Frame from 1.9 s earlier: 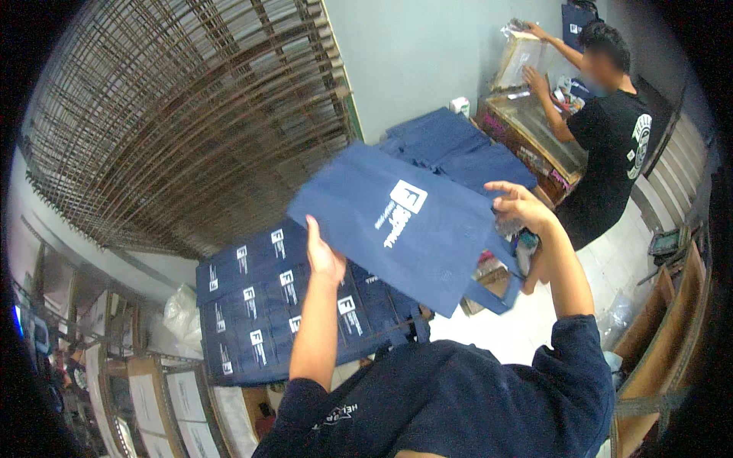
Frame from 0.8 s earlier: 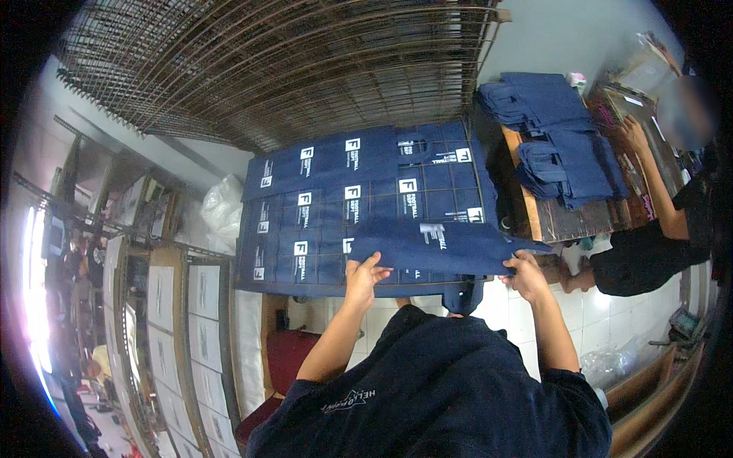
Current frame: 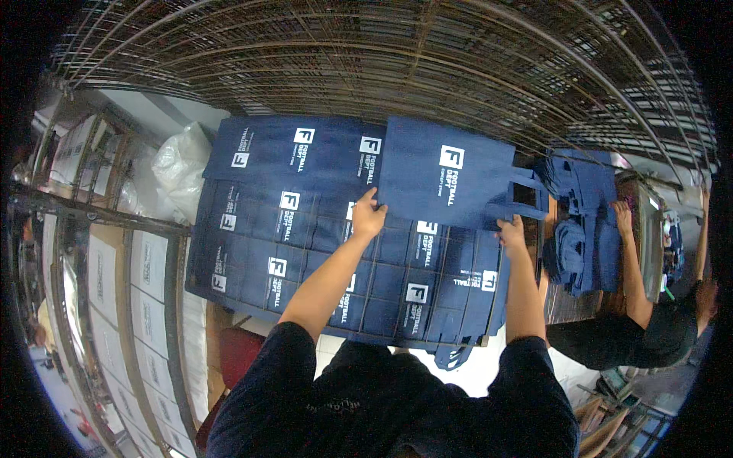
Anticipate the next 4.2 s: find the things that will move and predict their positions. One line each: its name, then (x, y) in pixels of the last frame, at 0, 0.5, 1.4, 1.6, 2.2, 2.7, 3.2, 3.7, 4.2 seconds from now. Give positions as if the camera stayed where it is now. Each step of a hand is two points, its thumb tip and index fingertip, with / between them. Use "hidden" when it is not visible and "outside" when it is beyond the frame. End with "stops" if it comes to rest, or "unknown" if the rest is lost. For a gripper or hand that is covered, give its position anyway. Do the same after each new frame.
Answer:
left hand: (384, 207)/(374, 188) (386, 198)/(378, 184) (384, 197)/(375, 186) (383, 196)/(373, 184) (313, 254)/(311, 235) (323, 364)/(316, 353) (339, 348)/(333, 340) (348, 344)/(342, 331) (334, 363)/(324, 352)
right hand: (499, 219)/(505, 212) (490, 216)/(497, 208) (487, 218)/(497, 209) (485, 218)/(497, 211) (511, 259)/(521, 252) (514, 324)/(517, 319) (498, 334)/(503, 324) (484, 373)/(488, 364) (493, 371)/(497, 368)

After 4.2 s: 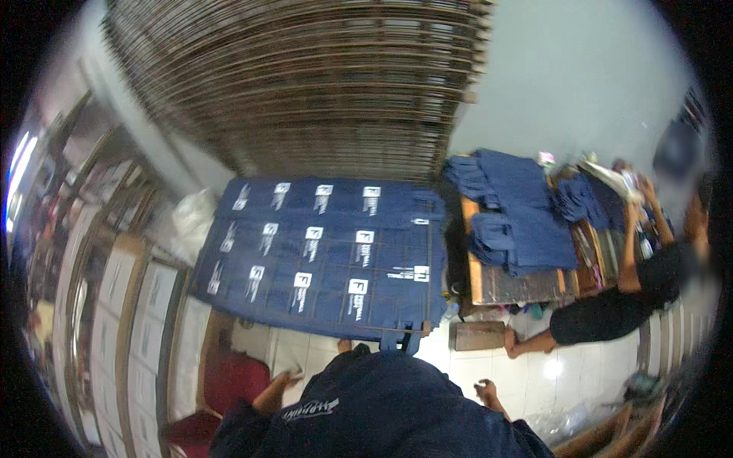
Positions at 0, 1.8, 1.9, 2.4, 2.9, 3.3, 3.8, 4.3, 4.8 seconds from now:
navy tote bag with white logo: hidden hidden hidden hidden (610, 203) (610, 203) (549, 213) (550, 211) (437, 249)
left hand: (305, 380)/(299, 372) (310, 342)/(305, 339) (306, 328)/(301, 325) (366, 268)/(380, 235) (348, 326)/(342, 318) (283, 379)/(274, 376) (271, 397)/(262, 394) (295, 370)/(287, 364) (445, 272)/(439, 270)
right hand: (472, 384)/(477, 381) (454, 374)/(459, 368) (454, 373)/(459, 367) (455, 356)/(461, 350) (483, 316)/(483, 312) (540, 246)/(530, 252) (534, 247)/(532, 253) (542, 232)/(542, 234) (463, 247)/(475, 238)

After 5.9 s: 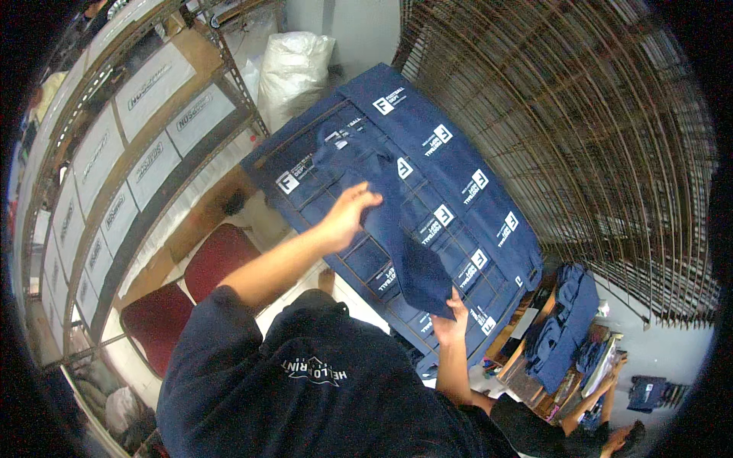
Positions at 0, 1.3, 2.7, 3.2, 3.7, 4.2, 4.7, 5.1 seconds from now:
navy tote bag with white logo: (395, 235) (348, 121) (349, 129) stops
navy tote bag with white logo: hidden hidden (565, 356) (565, 356) (565, 356) (565, 356) (576, 348) (583, 375)
left hand: (377, 196)/(369, 184) (311, 153)/(297, 143) (313, 159)/(298, 146) (303, 152)/(289, 144) (304, 243)/(297, 229) (280, 321)/(276, 308) (378, 326)/(375, 310) (524, 319)/(512, 339)
right hand: (453, 297)/(446, 279) (361, 185)/(380, 174) (379, 195)/(392, 191) (437, 258)/(448, 255) (537, 352)/(540, 354) (556, 317)/(571, 311) (590, 320)/(593, 313) (601, 403)/(601, 397)

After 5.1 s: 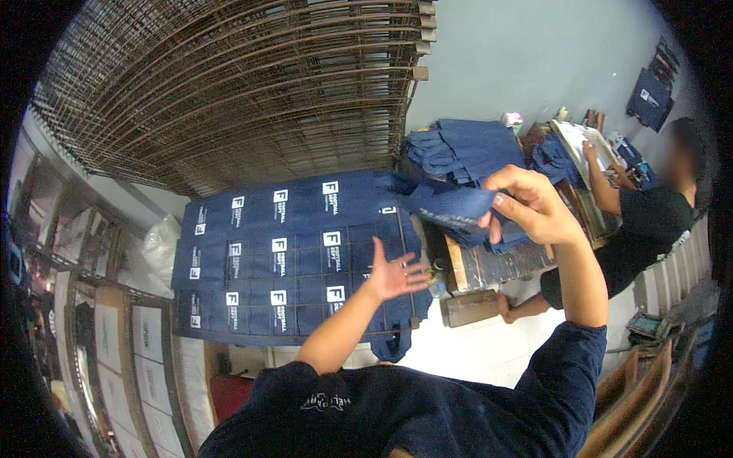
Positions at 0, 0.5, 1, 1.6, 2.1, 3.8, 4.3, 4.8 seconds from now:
navy tote bag with white logo: (452, 206) (468, 298) (330, 230) (238, 266) (202, 282) (202, 257) (234, 256) (235, 258)
left hand: (376, 239)/(415, 257) (407, 248)/(413, 250) (228, 152)/(230, 137) (150, 186)/(146, 163) (126, 253)/(119, 241) (189, 267)/(188, 258) (222, 288)/(217, 288) (222, 290)/(213, 289)
right hand: (496, 198)/(482, 195) (556, 308)/(557, 324) (475, 316)/(469, 314) (323, 317)/(317, 304) (345, 265)/(346, 260) (289, 229)/(284, 227) (304, 248)/(309, 248) (304, 254)/(324, 251)

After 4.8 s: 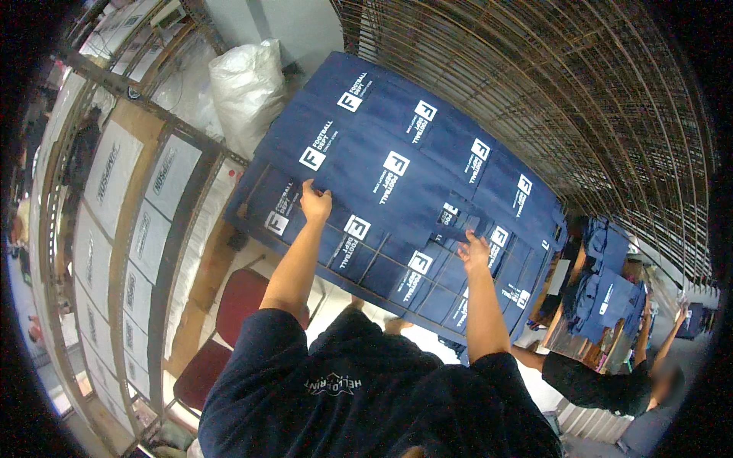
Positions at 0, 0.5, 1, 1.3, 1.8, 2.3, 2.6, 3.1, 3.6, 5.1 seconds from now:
navy tote bag with white logo: (608, 299) (608, 299) (608, 299) (608, 299) (608, 299) (610, 299) (629, 342) (604, 396) (544, 360) (451, 218)
left hand: (328, 192)/(313, 182) (328, 193)/(312, 181) (323, 193)/(301, 182) (339, 224)/(321, 207) (383, 304)/(373, 283) (412, 351)/(404, 335) (520, 328)/(507, 329) (581, 333)/(580, 335) (523, 327)/(525, 306) (383, 219)/(376, 205)
right hand: (467, 231)/(477, 234) (468, 228)/(479, 235) (468, 245)/(478, 249) (525, 295)/(528, 297) (580, 316)/(579, 320) (596, 298)/(592, 299) (636, 347)/(643, 330) (618, 423)/(631, 399) (573, 379)/(567, 361) (508, 265)/(519, 269)

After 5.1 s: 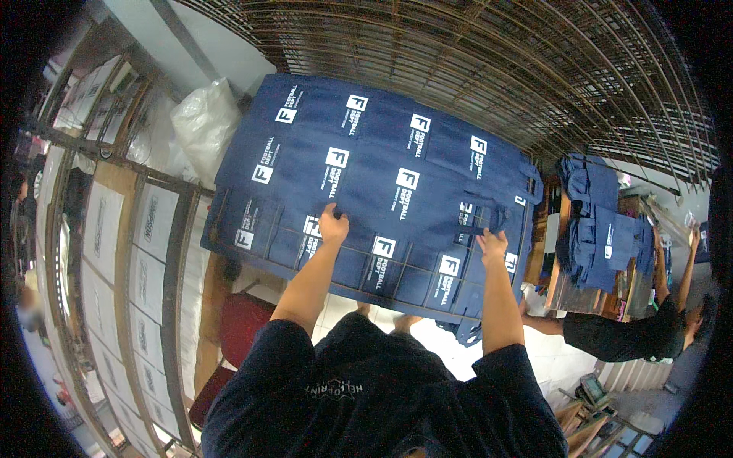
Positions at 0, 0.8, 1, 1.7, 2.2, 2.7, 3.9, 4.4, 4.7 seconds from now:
navy tote bag with white logo: (609, 239) (609, 239) (609, 239) (609, 239) (619, 300) (587, 343) (466, 220) stops
left hand: (344, 215)/(334, 203) (334, 218)/(316, 205) (323, 237)/(303, 224) (339, 328)/(330, 315) (557, 269)/(563, 294) (561, 327)/(571, 297) (412, 233)/(410, 224) stops
right hand: (484, 231)/(500, 233) (490, 242)/(496, 243) (544, 258)/(548, 259) (588, 262)/(593, 257) (654, 335)/(657, 327) (605, 384)/(606, 365) (501, 265)/(501, 258) (496, 265)/(502, 252) (494, 265)/(498, 253)

